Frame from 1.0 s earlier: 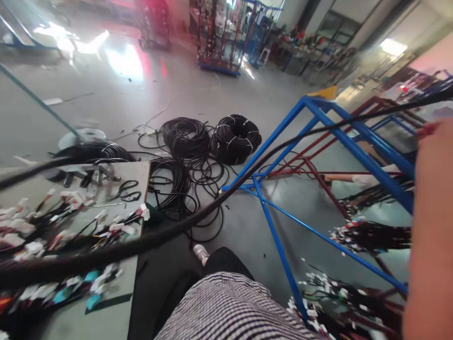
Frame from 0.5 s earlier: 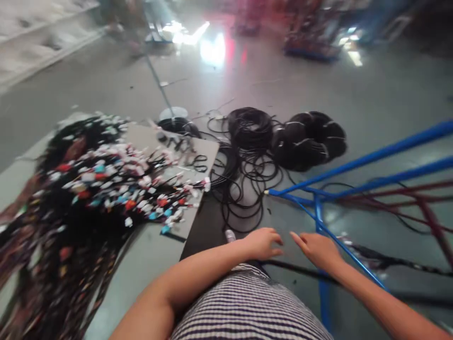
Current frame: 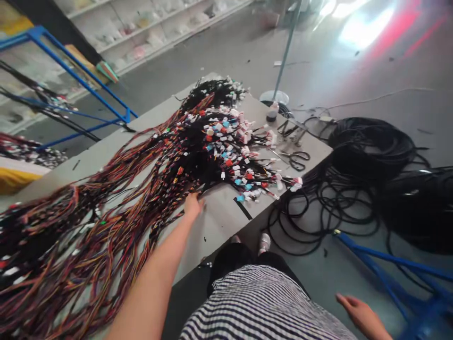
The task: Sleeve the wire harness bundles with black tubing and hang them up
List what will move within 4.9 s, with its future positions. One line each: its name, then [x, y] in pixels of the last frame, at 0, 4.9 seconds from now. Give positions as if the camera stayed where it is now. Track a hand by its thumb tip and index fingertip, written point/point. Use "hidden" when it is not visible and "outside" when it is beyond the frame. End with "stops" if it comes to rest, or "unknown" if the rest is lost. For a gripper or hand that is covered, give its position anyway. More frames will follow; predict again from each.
right hand: [335, 292]/[345, 309] [364, 170]/[364, 172]

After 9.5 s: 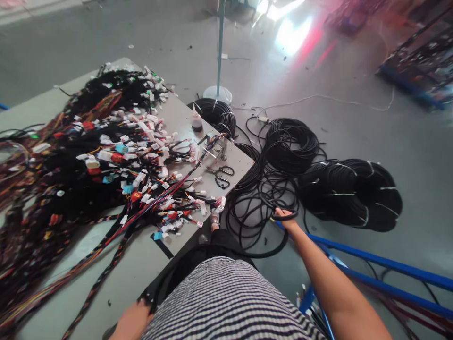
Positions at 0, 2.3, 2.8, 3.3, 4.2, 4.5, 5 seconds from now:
multicolored wire harness with connectors: [177, 184] [177, 184] [177, 184] [177, 184] [187, 184] [205, 166] [209, 169]
length of black tubing: [262, 255] [341, 181] [325, 213] [252, 234] [237, 146] [232, 137] [218, 148]
right hand: [273, 206]/[276, 216] [395, 214]/[409, 223] [372, 168]/[359, 181] unknown

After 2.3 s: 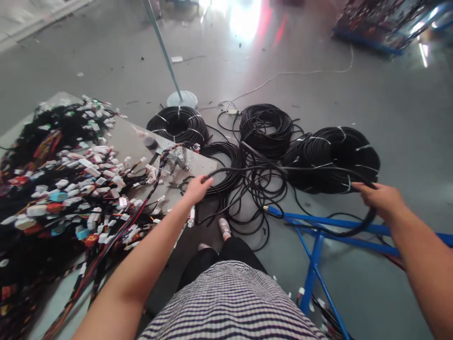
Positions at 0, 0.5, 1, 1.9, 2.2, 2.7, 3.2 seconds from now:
multicolored wire harness with connectors: [145, 203] [145, 203] [145, 203] [156, 209] [175, 181] [181, 183] [184, 178]
length of black tubing: [290, 169] [271, 212] [216, 249] [186, 160] [188, 148] [178, 163] [180, 163]
left hand: [209, 180]/[207, 178] [251, 246]/[247, 248] [200, 265]/[195, 270] [155, 178]/[160, 176] [160, 171]/[167, 179] [159, 173]/[168, 169] [150, 164]/[170, 170]
right hand: [349, 187]/[360, 194] [294, 158]/[291, 172] unknown

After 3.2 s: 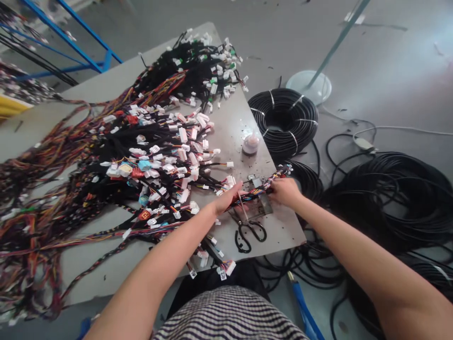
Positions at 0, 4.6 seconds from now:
multicolored wire harness with connectors: [249, 194] [265, 188]
length of black tubing: [265, 191] [90, 251]
left hand: [240, 182]/[252, 201] [257, 195]/[244, 203]
right hand: [268, 193]/[269, 193] [307, 151]/[296, 158]

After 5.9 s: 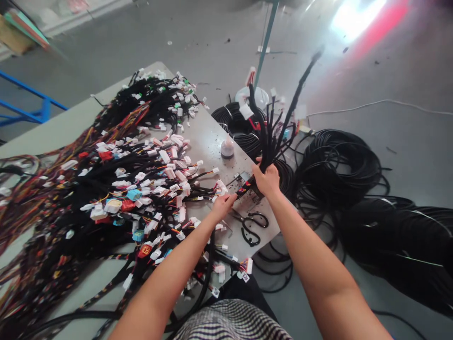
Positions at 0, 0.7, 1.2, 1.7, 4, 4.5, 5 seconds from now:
multicolored wire harness with connectors: [244, 189] [244, 187] [240, 188] [229, 200] outside outside outside
length of black tubing: [207, 274] [210, 262] [211, 261] [212, 260] outside outside outside
left hand: [239, 191]/[233, 205] [242, 185]/[241, 195] [237, 177]/[240, 196] [232, 185]/[233, 202] unknown
right hand: [253, 163]/[255, 162] [254, 185]/[263, 176] [252, 233]/[256, 228] [250, 223]/[246, 237] outside unknown

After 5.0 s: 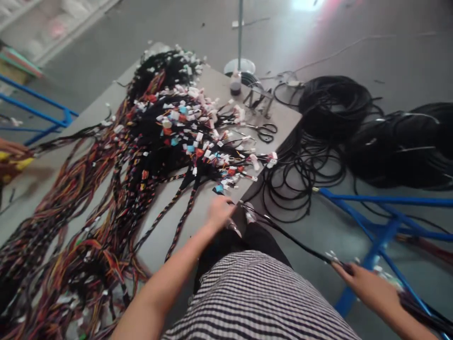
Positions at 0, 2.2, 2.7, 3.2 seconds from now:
multicolored wire harness with connectors: [185, 215] [255, 166] [286, 90] [260, 81]
left hand: [236, 210]/[233, 207] [154, 199]/[158, 198] [246, 116]/[246, 127] [249, 106]/[251, 108]

